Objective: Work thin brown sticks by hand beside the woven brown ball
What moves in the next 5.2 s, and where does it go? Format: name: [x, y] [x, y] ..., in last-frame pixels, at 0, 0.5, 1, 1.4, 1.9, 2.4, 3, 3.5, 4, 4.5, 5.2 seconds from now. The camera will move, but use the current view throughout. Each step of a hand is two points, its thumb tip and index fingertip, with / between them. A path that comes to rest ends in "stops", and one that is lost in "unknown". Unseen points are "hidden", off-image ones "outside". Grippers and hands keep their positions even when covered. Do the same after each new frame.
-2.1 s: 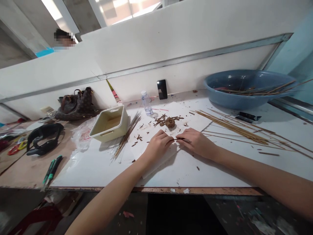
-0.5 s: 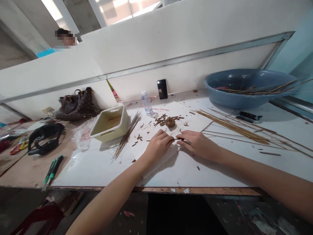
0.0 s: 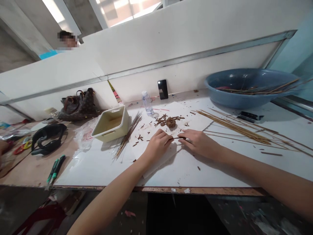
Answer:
thin brown stick: [175, 138] [175, 137] [175, 136] [175, 137] [175, 138] [175, 139] [176, 140] [176, 139] [175, 139] [169, 144] [163, 148]
left hand: [173, 140]/[175, 141] [172, 139]/[174, 140] [170, 138]/[173, 139] [171, 138]/[174, 140] [173, 139]/[175, 141] [174, 140]/[176, 142] [176, 141]/[177, 144] [175, 140]/[176, 143] [173, 139]/[174, 141] [162, 146]/[161, 146] [164, 154]/[156, 143]
right hand: [180, 141]/[176, 139] [182, 139]/[177, 138] [182, 139]/[178, 138] [182, 139]/[177, 139] [181, 141]/[178, 142] [181, 143]/[178, 144] [180, 144]/[177, 144] [181, 142]/[180, 145] [183, 140]/[180, 142] [176, 145]/[171, 138] [169, 154]/[166, 141]

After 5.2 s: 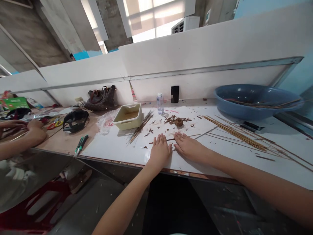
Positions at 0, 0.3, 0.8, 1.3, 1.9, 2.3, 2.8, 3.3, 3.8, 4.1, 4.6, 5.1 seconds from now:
thin brown stick: [170, 140] [170, 140] [171, 142] [171, 144] [171, 144] [171, 143] [172, 143] [171, 144] [172, 143] [174, 143] stops
left hand: [170, 144]/[164, 136] [170, 145]/[165, 137] [171, 149]/[166, 140] [172, 152]/[167, 144] [171, 152]/[168, 142] [171, 150]/[166, 142] [171, 151]/[166, 142] [171, 151]/[167, 143] [169, 151]/[167, 145] [175, 145]/[177, 144] stops
right hand: [175, 145]/[173, 135] [175, 148]/[173, 137] [176, 151]/[174, 141] [177, 155]/[175, 143] [178, 156]/[177, 143] [175, 151]/[175, 140] [179, 151]/[176, 139] [178, 153]/[174, 141] [181, 143]/[178, 142] [180, 142]/[180, 143] [180, 141]/[179, 143] [183, 141]/[182, 143]

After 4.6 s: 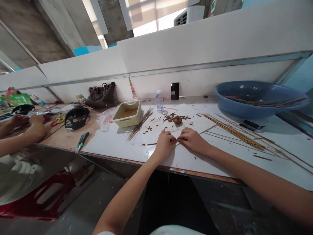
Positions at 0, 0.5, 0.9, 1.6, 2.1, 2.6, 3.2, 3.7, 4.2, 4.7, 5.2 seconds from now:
left hand: [174, 141]/[177, 142] [173, 141]/[176, 141] [173, 141]/[175, 141] [172, 141]/[174, 141] [171, 141]/[174, 143] [173, 141]/[175, 141] [168, 141]/[169, 135] [167, 145]/[166, 137] [168, 148]/[166, 139] stops
right hand: [177, 139]/[176, 142] [180, 140]/[179, 142] [179, 140]/[178, 141] [176, 141]/[175, 142] [174, 140]/[174, 143] [175, 140]/[174, 141] [175, 140]/[174, 141] [169, 149]/[169, 137] [170, 152]/[169, 139] [170, 152]/[168, 139] [176, 139]/[175, 139]

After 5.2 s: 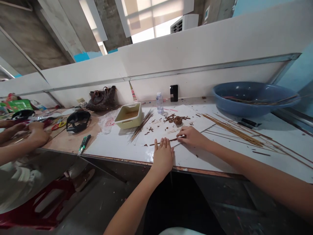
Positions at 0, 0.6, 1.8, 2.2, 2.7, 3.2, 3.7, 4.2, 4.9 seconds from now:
thin brown stick: [171, 140] [173, 138] [175, 135] stops
left hand: [172, 147]/[170, 139] [173, 140]/[175, 139] [177, 137]/[179, 137] stops

